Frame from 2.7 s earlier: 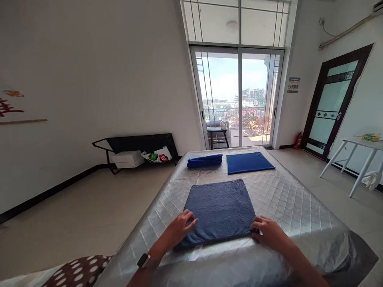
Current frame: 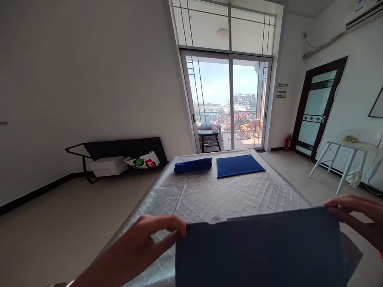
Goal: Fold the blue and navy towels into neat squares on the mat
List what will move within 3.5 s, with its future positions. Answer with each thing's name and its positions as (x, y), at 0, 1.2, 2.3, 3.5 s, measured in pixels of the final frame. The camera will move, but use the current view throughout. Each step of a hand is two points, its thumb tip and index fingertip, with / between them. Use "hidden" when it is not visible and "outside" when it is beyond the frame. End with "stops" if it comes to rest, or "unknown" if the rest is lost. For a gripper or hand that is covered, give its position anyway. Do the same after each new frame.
navy folded towel: (260, 251) (240, 165) (237, 166) (241, 164)
bright blue towel: (193, 163) (193, 163) (193, 163) (197, 190)
left hand: (185, 220)/(184, 227) (221, 176)/(223, 177) (223, 177)/(224, 177) (224, 176)/(225, 176)
right hand: (321, 203)/(314, 198) (261, 171)/(259, 171) (231, 163)/(230, 160) (236, 189)/(238, 188)

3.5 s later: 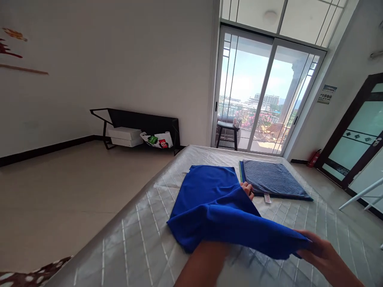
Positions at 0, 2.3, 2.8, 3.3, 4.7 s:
bright blue towel: (215, 209) hidden hidden outside outside
right hand: (295, 245)/(290, 235) (210, 239)/(211, 226) unknown

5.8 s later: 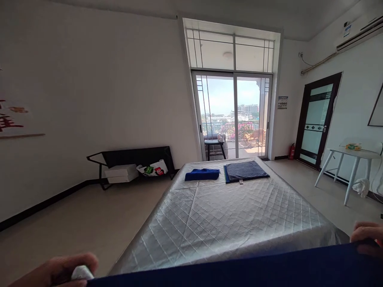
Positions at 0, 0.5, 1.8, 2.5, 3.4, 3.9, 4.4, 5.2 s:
bright blue towel: hidden (220, 187) (221, 218) (225, 223) (224, 224) (225, 225) (227, 224) (230, 220)

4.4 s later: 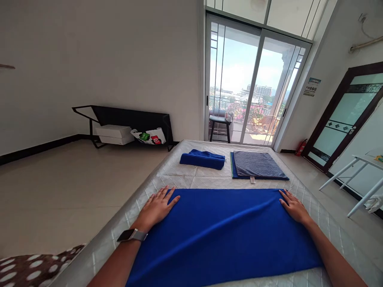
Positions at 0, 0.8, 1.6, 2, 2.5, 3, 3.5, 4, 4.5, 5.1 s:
left hand: (176, 199)/(173, 188) (178, 197)/(174, 187) (190, 202)/(189, 190) (183, 200)/(182, 188) stops
right hand: (279, 199)/(278, 190) (281, 199)/(278, 190) (220, 200)/(223, 190) (277, 194)/(279, 187) (271, 192)/(272, 186) (231, 203)/(232, 191) (280, 197)/(282, 190) (244, 197)/(242, 188) (252, 200)/(252, 192) (282, 195)/(284, 188)

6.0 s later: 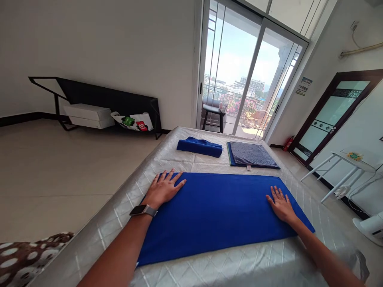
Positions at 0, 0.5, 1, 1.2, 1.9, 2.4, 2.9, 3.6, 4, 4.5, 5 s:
right hand: (267, 195)/(271, 186) (285, 193)/(290, 188) (218, 185)/(218, 175) (232, 183)/(233, 174) (274, 180)/(278, 176) (218, 183)/(220, 174) (266, 182)/(268, 176) (274, 181)/(274, 175) (209, 186)/(211, 176) (263, 181)/(263, 175) (274, 180)/(276, 175)

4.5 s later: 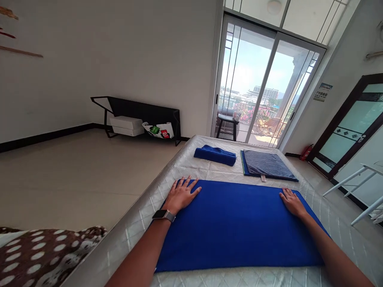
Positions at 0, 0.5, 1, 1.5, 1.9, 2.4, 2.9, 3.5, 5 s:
right hand: (279, 194)/(279, 187) (291, 194)/(294, 188) (233, 205)/(237, 192) (299, 204)/(304, 198) (302, 204)/(305, 198) (253, 214)/(254, 199) (301, 225)/(305, 213) (312, 227)/(314, 215) (290, 195)/(293, 189)

